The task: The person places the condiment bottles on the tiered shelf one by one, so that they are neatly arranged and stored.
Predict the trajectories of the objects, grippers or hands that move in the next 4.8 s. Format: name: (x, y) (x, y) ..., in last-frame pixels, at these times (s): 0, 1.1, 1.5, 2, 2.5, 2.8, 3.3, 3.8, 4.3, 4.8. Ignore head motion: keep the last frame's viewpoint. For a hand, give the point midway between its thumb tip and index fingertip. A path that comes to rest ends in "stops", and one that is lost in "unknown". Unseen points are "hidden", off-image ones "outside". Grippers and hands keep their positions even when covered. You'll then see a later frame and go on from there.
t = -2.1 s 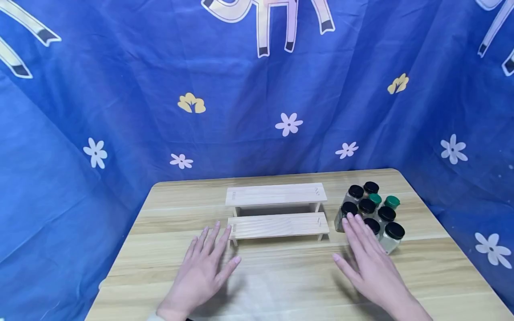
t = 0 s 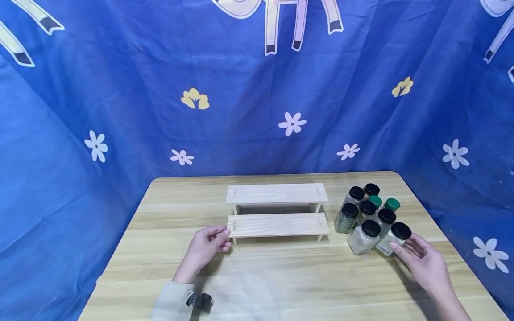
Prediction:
black-lidded glass jar of pale powder: (394, 239) (347, 196) (297, 189) (256, 183) (242, 181) stops
right hand: (386, 240) (337, 197) (285, 189) (242, 182) (229, 180) (228, 180) (244, 179) (306, 182) (363, 209) (362, 226)

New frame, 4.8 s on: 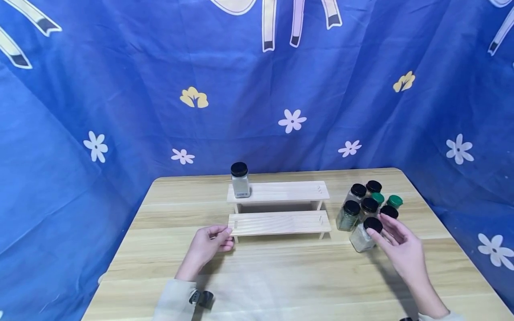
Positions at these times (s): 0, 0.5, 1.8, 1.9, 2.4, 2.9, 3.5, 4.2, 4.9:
large black-lidded glass jar of pale seasoning: (366, 235) (366, 234) (341, 211) (332, 205) (287, 180) (265, 178) stops
right hand: (364, 224) (356, 233) (332, 211) (324, 203) (276, 179) (253, 176) (254, 175) (318, 174) (379, 200)

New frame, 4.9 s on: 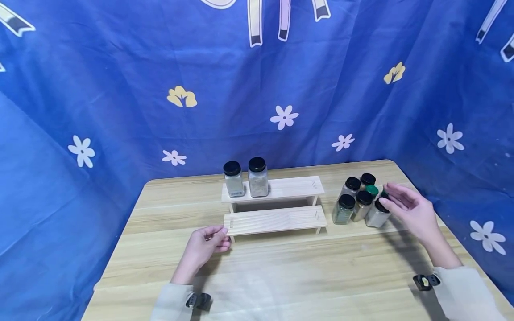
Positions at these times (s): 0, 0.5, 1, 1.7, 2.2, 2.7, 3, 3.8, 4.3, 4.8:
black-lidded glass jar of greyish-white seasoning: (377, 213) (379, 212) (378, 213) (384, 209) (385, 193) (350, 174) (322, 170) (281, 177) stops
right hand: (373, 193) (371, 208) (368, 213) (378, 208) (383, 191) (342, 173) (313, 168) (269, 174) (269, 175) (306, 168)

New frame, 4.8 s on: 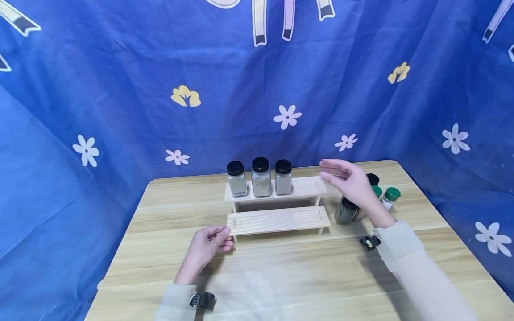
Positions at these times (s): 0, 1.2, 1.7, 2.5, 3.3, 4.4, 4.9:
small green-capped spice bottle: (389, 199) (389, 199) (389, 201) (393, 192) (369, 166) (302, 176) (302, 176)
right hand: (309, 168) (382, 187) (378, 194) (384, 186) (359, 158) (288, 168) (307, 171)

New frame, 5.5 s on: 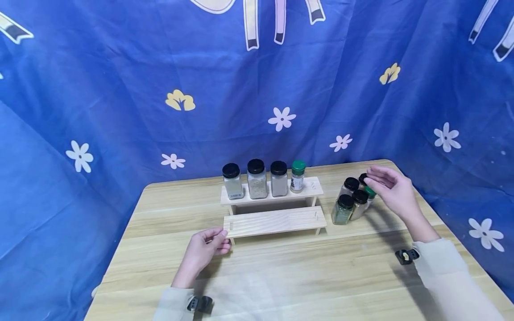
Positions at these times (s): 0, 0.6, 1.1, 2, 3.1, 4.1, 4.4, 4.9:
small green-capped spice bottle: (369, 195) (369, 195) (369, 195) (376, 194) (349, 173) (313, 176) stops
right hand: (355, 175) (362, 191) (359, 195) (368, 191) (340, 170) (303, 172) (301, 171) (310, 167)

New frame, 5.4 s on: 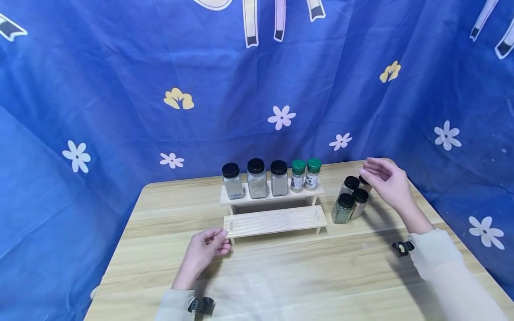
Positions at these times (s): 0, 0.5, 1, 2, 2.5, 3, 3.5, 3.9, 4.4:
black-lidded glass jar of brown spice: (358, 203) (358, 203) (358, 202) (373, 192) (363, 185) (314, 200) (274, 209) (252, 215) (242, 216)
right hand: (351, 167) (356, 193) (347, 200) (364, 191) (354, 184) (305, 198) (261, 206) (236, 212) (226, 213)

